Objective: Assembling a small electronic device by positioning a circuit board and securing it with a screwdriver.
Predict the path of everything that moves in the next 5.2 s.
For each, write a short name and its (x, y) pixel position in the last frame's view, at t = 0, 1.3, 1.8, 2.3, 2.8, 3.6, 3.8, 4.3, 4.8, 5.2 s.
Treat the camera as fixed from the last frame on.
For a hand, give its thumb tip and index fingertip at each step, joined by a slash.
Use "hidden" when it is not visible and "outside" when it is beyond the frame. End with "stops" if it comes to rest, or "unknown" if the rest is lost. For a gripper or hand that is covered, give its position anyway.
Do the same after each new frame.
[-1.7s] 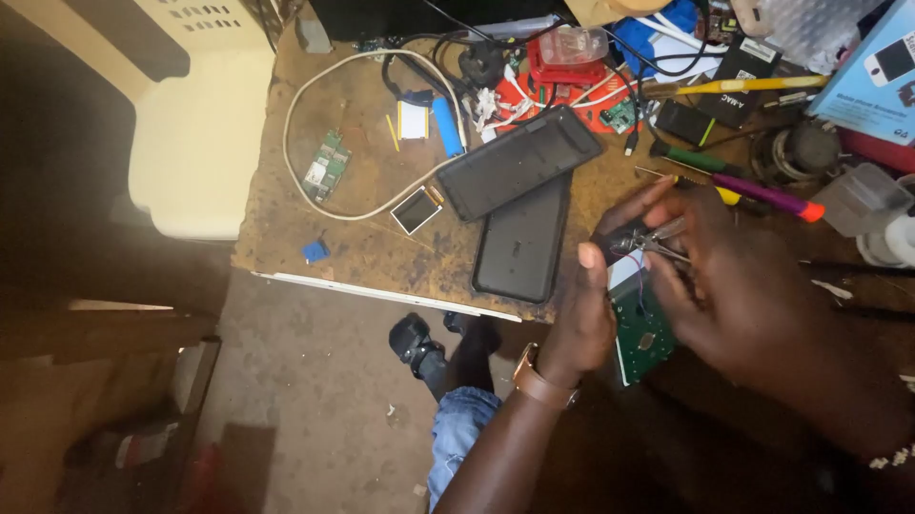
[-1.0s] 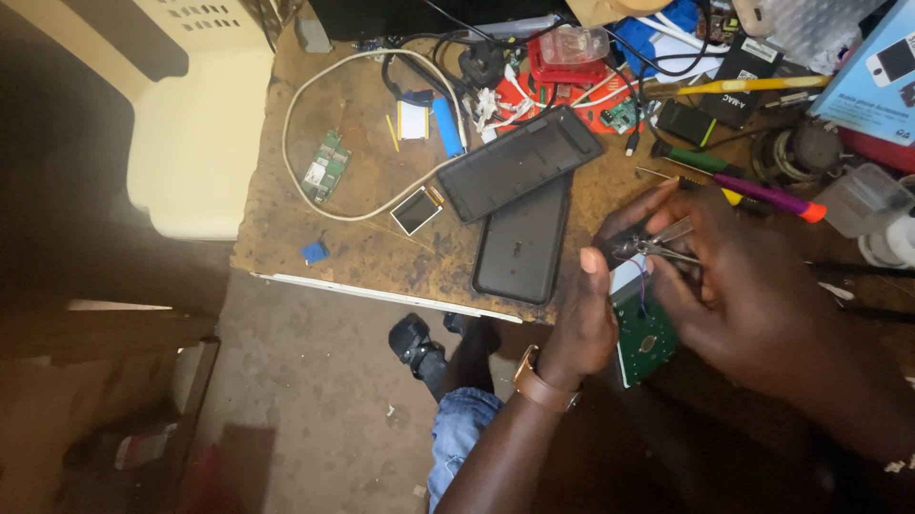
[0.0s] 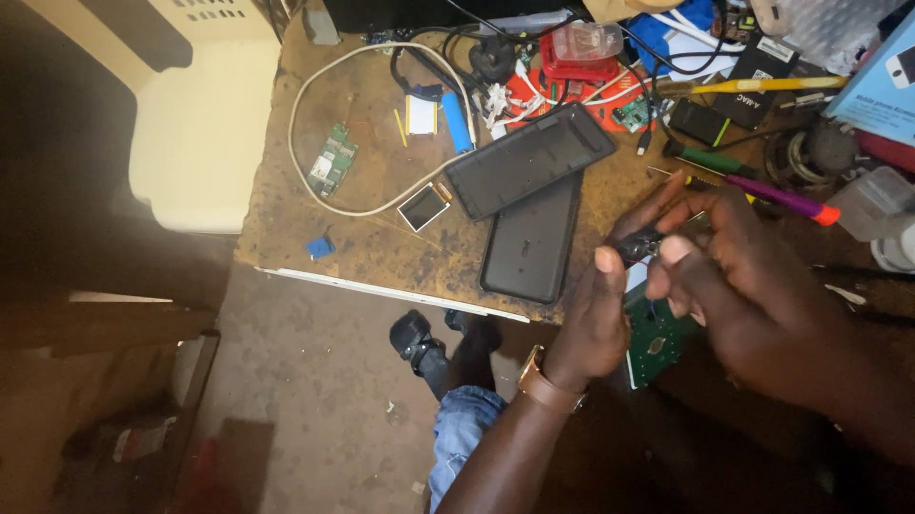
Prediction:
small metal battery contact: (646, 247) (648, 243) (645, 245) (643, 247) (642, 242) (640, 234) (638, 232) (641, 238) (637, 234) (634, 231)
left hand: (602, 252)/(674, 183) (608, 247)/(677, 184) (606, 247)/(680, 188) (608, 238)/(682, 188) (604, 238)/(684, 214) (599, 227)/(676, 181) (598, 228)/(671, 180) (601, 238)/(667, 180) (605, 231)/(668, 188) (594, 226)/(666, 208)
right hand: (671, 245)/(662, 237) (680, 225)/(671, 232) (675, 239)/(668, 239) (675, 254)/(674, 238) (684, 279)/(655, 252) (671, 259)/(676, 223) (661, 257)/(674, 225) (661, 258)/(665, 227) (660, 237)/(661, 234) (668, 242)/(660, 224)

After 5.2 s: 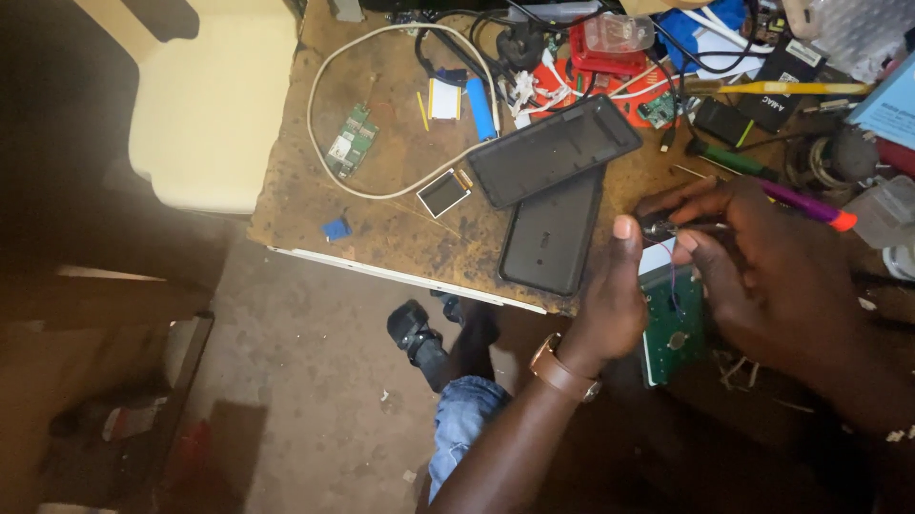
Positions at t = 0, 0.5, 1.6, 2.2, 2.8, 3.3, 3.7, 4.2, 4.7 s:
metal nail clipper: (702, 228) hidden (712, 225) (718, 219) (703, 239) (701, 233) (701, 232) stops
left hand: (622, 220)/(690, 206) (619, 275)/(625, 216) (637, 221)/(704, 184) (637, 221)/(703, 180) (630, 209)/(719, 256) (627, 213)/(720, 262) (625, 208)/(716, 247) (621, 206)/(716, 252) (615, 205)/(718, 248)
right hand: (692, 240)/(685, 222) (716, 295)/(657, 226) (687, 246)/(691, 224) (691, 228)/(686, 219) (705, 278)/(682, 231) (712, 244)/(670, 228) (776, 270)/(653, 229) (709, 237)/(682, 231) (703, 239)/(695, 229)

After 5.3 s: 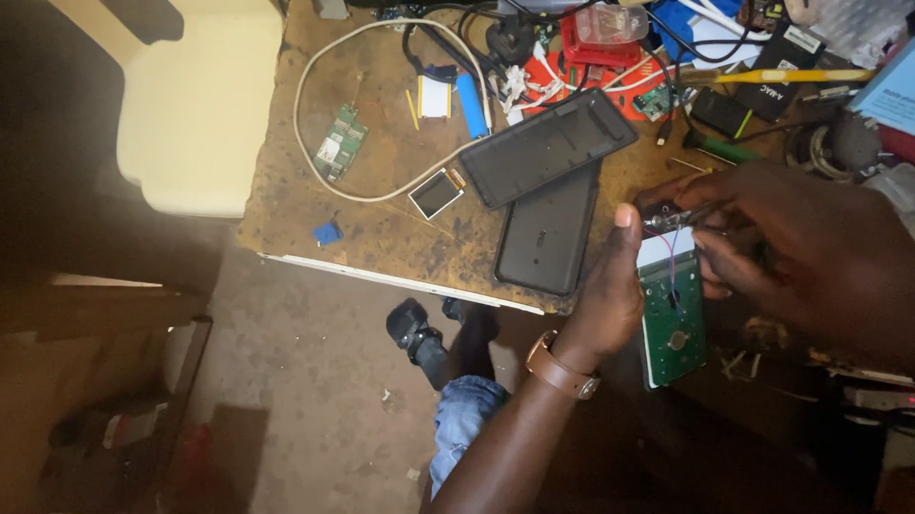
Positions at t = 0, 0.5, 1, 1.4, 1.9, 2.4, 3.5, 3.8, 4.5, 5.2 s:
left hand: (622, 205)/(726, 252) (640, 260)/(629, 202) (645, 249)/(632, 197) (616, 202)/(717, 248) (621, 228)/(620, 199) (642, 257)/(620, 204) (632, 259)/(618, 197) (608, 200)/(720, 244) (633, 258)/(618, 203) (613, 204)/(674, 187)
right hand: (704, 243)/(691, 196) (701, 242)/(692, 202) (683, 223)/(681, 207) (700, 219)/(688, 222) (692, 228)/(687, 205) (689, 242)/(684, 203) (692, 223)/(674, 201) (704, 233)/(661, 207) (705, 241)/(671, 193) (689, 233)/(672, 189)

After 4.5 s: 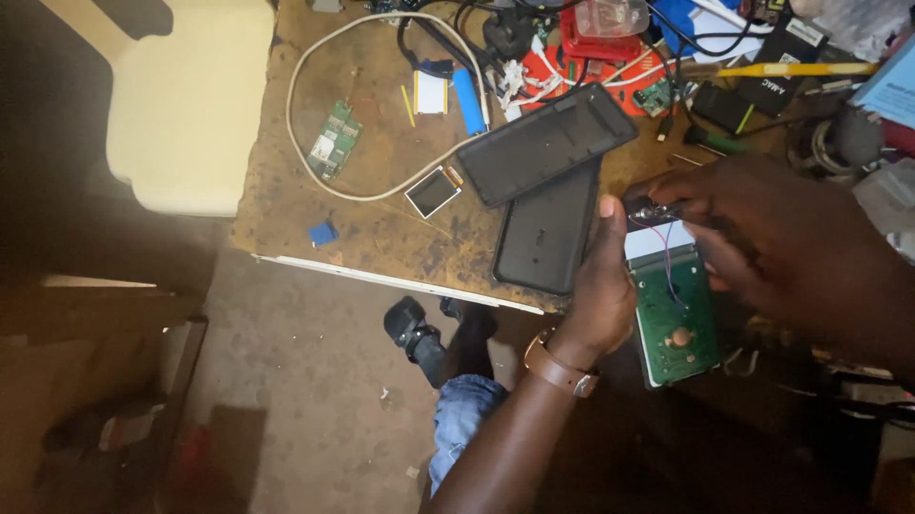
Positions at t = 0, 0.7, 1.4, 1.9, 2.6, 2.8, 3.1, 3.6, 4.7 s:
metal nail clipper: hidden (691, 209) (703, 193) (707, 186) (707, 187) (707, 187) (708, 187) (694, 206) (695, 198)
left hand: (629, 257)/(614, 202) (609, 204)/(670, 186) (616, 209)/(658, 181) (615, 208)/(667, 173) (626, 245)/(605, 195) (620, 259)/(612, 203) (617, 270)/(617, 204) (629, 258)/(618, 204) (618, 219)/(627, 196)
right hand: (703, 241)/(667, 192) (686, 234)/(669, 189) (683, 206)/(679, 192) (678, 193)/(670, 190) (709, 281)/(652, 230) (697, 232)/(669, 211) (688, 208)/(677, 181) (683, 235)/(677, 198) (679, 208)/(685, 201)

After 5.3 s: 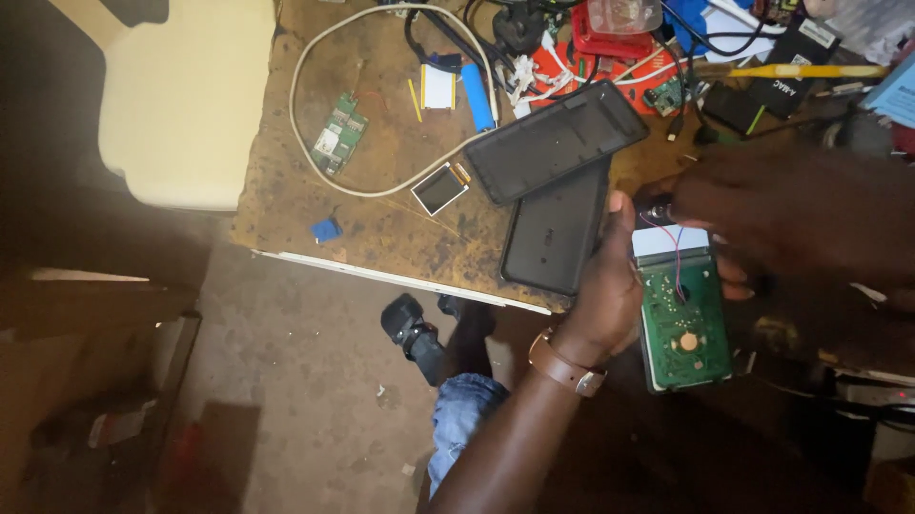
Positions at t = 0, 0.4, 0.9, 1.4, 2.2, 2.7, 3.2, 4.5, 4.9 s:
opened calculator with green circuit board: (679, 291) (684, 294) (684, 288) (688, 287) (688, 287) (681, 287) (694, 312) (562, 429) (559, 431)
metal nail clipper: hidden hidden hidden (713, 201) (701, 202) (734, 179) (764, 173) (614, 207) (608, 200)
small metal battery contact: (669, 211) (666, 213) (666, 210) (667, 211) (665, 207) (700, 183) (729, 174) (583, 205) (585, 202)
left hand: (627, 262)/(620, 198) (621, 201)/(733, 230) (642, 257)/(627, 203) (633, 204)/(662, 175) (646, 249)/(627, 195) (612, 196)/(730, 226) (615, 224)/(705, 197) (478, 360)/(558, 322) (473, 361)/(555, 320)
right hand: (719, 237)/(726, 244) (802, 242)/(668, 189) (707, 237)/(706, 198) (688, 235)/(684, 187) (696, 219)/(687, 192) (731, 206)/(715, 185) (764, 187)/(759, 164) (615, 229)/(578, 191) (615, 211)/(584, 184)

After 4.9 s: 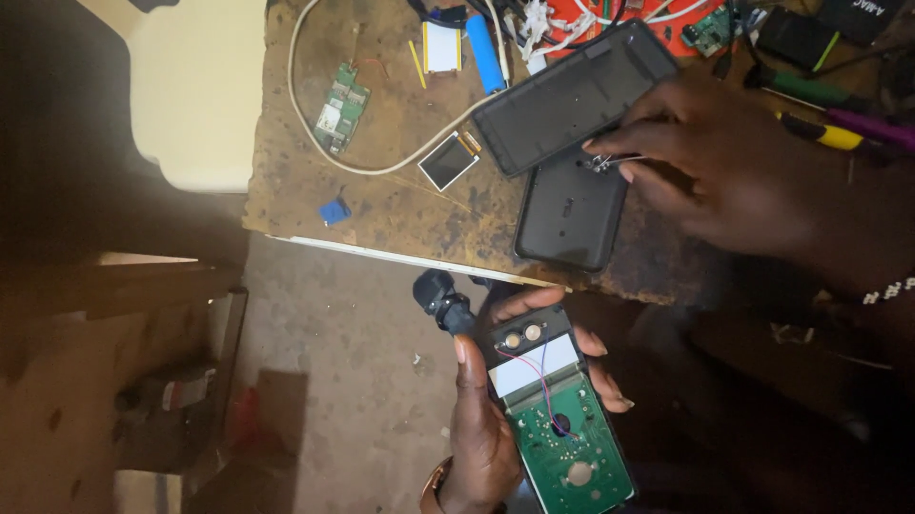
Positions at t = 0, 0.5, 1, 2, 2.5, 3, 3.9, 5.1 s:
metal nail clipper: (620, 160) (619, 159) (614, 168) (610, 166) (602, 163) (618, 169) (727, 116) (727, 116)
small metal battery contact: (596, 164) (608, 165) (607, 166) (606, 161) (591, 163) (580, 184) hidden (621, 208)
left hand: (466, 340)/(557, 295) (465, 338)/(557, 297) (467, 335)/(561, 294) (465, 336)/(561, 292) (467, 336)/(559, 293) (468, 336)/(561, 294) (454, 338)/(546, 288) (508, 335)/(559, 288)
right hand: (629, 172)/(595, 144) (622, 166)/(608, 150) (617, 185)/(602, 157) (590, 180)/(606, 160) (603, 196)/(581, 149) (624, 190)/(603, 163) (614, 201)/(588, 185) (637, 200)/(618, 208)

